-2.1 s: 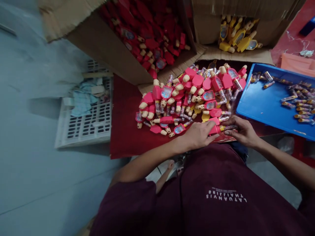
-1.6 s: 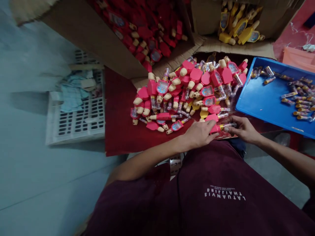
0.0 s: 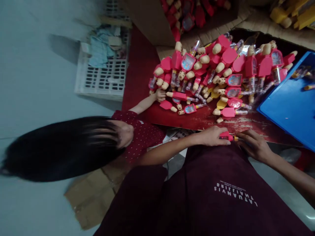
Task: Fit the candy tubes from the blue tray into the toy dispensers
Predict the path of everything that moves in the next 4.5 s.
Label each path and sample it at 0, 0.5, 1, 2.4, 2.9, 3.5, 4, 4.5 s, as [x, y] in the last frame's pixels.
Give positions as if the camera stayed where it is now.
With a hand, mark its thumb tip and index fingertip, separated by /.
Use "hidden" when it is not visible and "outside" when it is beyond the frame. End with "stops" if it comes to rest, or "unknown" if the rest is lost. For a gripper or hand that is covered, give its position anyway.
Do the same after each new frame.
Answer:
red toy dispenser: [225, 136] [237, 145] [234, 149] [209, 126] [206, 124] [197, 111] [217, 126] [214, 124]
clear candy tube with yellow cap: [238, 138] [253, 149] [249, 154] [216, 127] [213, 128] [204, 113] [227, 129] [226, 127]
left hand: [164, 145]/[158, 139] [167, 139]/[164, 130] [165, 143]/[158, 137] [161, 148]/[159, 138] [154, 148]/[149, 140] [153, 138]/[152, 127] [157, 143]/[153, 133] [157, 140]/[152, 129]
right hand: [172, 143]/[167, 135] [177, 139]/[173, 135] [172, 139]/[171, 140] [167, 145]/[163, 144] [160, 144]/[150, 138] [158, 136]/[154, 130] [164, 139]/[157, 133] [162, 137]/[157, 129]

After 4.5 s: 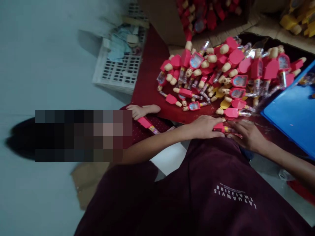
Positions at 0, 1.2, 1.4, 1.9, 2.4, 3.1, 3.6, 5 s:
red toy dispenser: [218, 127] [168, 92] [166, 93] hidden hidden hidden hidden hidden
clear candy tube with yellow cap: [230, 130] [170, 77] [167, 78] hidden hidden hidden hidden hidden
red toy dispenser: hidden hidden hidden hidden [246, 7] [309, 117] [293, 140] [275, 145]
clear candy tube with yellow cap: hidden hidden hidden outside outside outside outside [297, 148]
clear candy tube with yellow cap: hidden hidden hidden hidden outside hidden hidden [314, 166]
left hand: [158, 138]/[154, 127] [126, 66]/[118, 61] [127, 63]/[118, 59] [144, 25]/[140, 18] [151, 13]/[146, 5] [189, 120]/[187, 108] [175, 127]/[183, 117] [170, 127]/[174, 122]
right hand: [163, 136]/[159, 127] [252, 124]/[257, 122] [256, 118]/[266, 112] [248, 97]/[255, 99] [265, 87]/[259, 93] [205, 119]/[204, 108] [194, 130]/[192, 121] [186, 122]/[183, 132]

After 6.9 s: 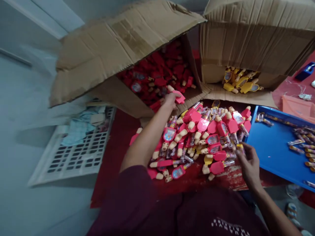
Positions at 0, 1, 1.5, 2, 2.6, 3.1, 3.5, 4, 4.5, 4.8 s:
red toy dispenser: [178, 97] outside outside outside [234, 229] [149, 161] [132, 148] [136, 150] [143, 154] [151, 158]
clear candy tube with yellow cap: [240, 149] outside outside outside outside hidden hidden hidden hidden [151, 178]
red toy dispenser: hidden hidden hidden hidden hidden hidden hidden hidden [168, 115] [239, 168]
left hand: [115, 97]/[112, 96] [153, 189]/[147, 180] [163, 194]/[153, 181] [159, 199]/[151, 185] [149, 184]/[145, 171] unknown
right hand: [169, 152]/[172, 144] [160, 201]/[163, 192] [163, 212]/[167, 194] [157, 210]/[159, 191] [156, 203]/[152, 194] [206, 160]/[202, 156] [205, 133]/[205, 126] [199, 126]/[198, 125] [191, 121]/[196, 121] [195, 145]/[195, 140]

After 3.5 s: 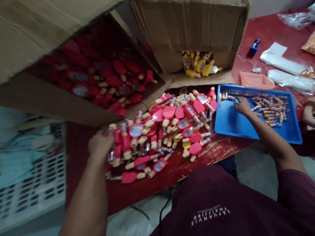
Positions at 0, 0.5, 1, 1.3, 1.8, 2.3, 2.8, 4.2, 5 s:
red toy dispenser: [108, 136] [108, 134] [107, 132] [106, 129] stops
red toy dispenser: hidden hidden [129, 94] [174, 116] [184, 145] [186, 155] [191, 156] [159, 138] hidden
clear candy tube with yellow cap: hidden hidden hidden [215, 102] [193, 144] [192, 156] [195, 155] [160, 139] hidden
clear candy tube with yellow cap: hidden hidden hidden [221, 104] [202, 144] [201, 158] [202, 150] [168, 140] [188, 129]
left hand: [48, 129]/[46, 132] [76, 98]/[73, 94] [67, 96]/[62, 93] [114, 128]/[114, 125] [136, 165]/[135, 151] [135, 171]/[134, 160] [132, 168]/[135, 159] [114, 162]/[109, 155] [87, 84]/[77, 79]
right hand: [169, 105]/[169, 100] [165, 101]/[165, 101] [158, 98]/[162, 97] [156, 115]/[158, 112] [142, 158]/[136, 151] [141, 167]/[137, 161] [139, 162]/[145, 165] [119, 159]/[119, 150] [141, 144]/[141, 137]

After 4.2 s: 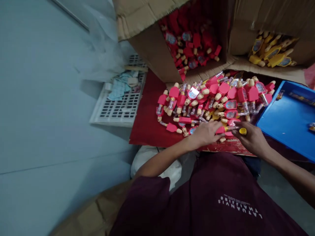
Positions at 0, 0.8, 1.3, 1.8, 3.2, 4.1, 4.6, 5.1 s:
red toy dispenser: hidden hidden [206, 72] [259, 136] [248, 156] [166, 124] hidden hidden
clear candy tube with yellow cap: [243, 132] [255, 140] [282, 142] [282, 138] [267, 160] [179, 119] hidden hidden
left hand: [157, 133]/[152, 127] [153, 60]/[147, 54] [154, 40]/[151, 42] [180, 129]/[175, 123] [168, 147]/[166, 140] [141, 89]/[131, 91] unknown
right hand: [167, 131]/[167, 124] [184, 132]/[185, 127] [200, 123]/[197, 118] [190, 132]/[188, 125] [177, 145]/[174, 142] [253, 135]/[251, 128] unknown

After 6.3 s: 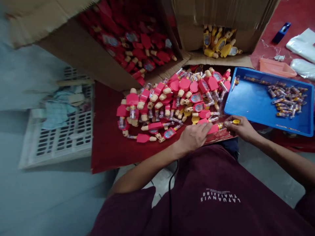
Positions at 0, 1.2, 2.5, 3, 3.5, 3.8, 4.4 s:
red toy dispenser: [212, 128] [196, 123] [166, 139] [166, 139] [166, 139] hidden hidden
clear candy tube with yellow cap: [224, 125] [201, 120] [173, 126] [173, 126] [173, 126] hidden hidden
red toy dispenser: hidden hidden hidden hidden [146, 61] [171, 75] [178, 105]
clear candy tube with yellow cap: [236, 122] [204, 120] [259, 88] [246, 82] [230, 77] [207, 84] [194, 109]
clear candy tube with yellow cap: hidden hidden hidden hidden [239, 74] [218, 85] [203, 120]
left hand: [142, 136]/[144, 126] [137, 142]/[138, 132] [93, 118]/[84, 109] [81, 61]/[77, 59] [89, 55]/[86, 53] [106, 73]/[109, 75] [102, 102]/[115, 100]
right hand: [156, 124]/[158, 126] [147, 136]/[146, 134] [181, 94]/[183, 94] unknown

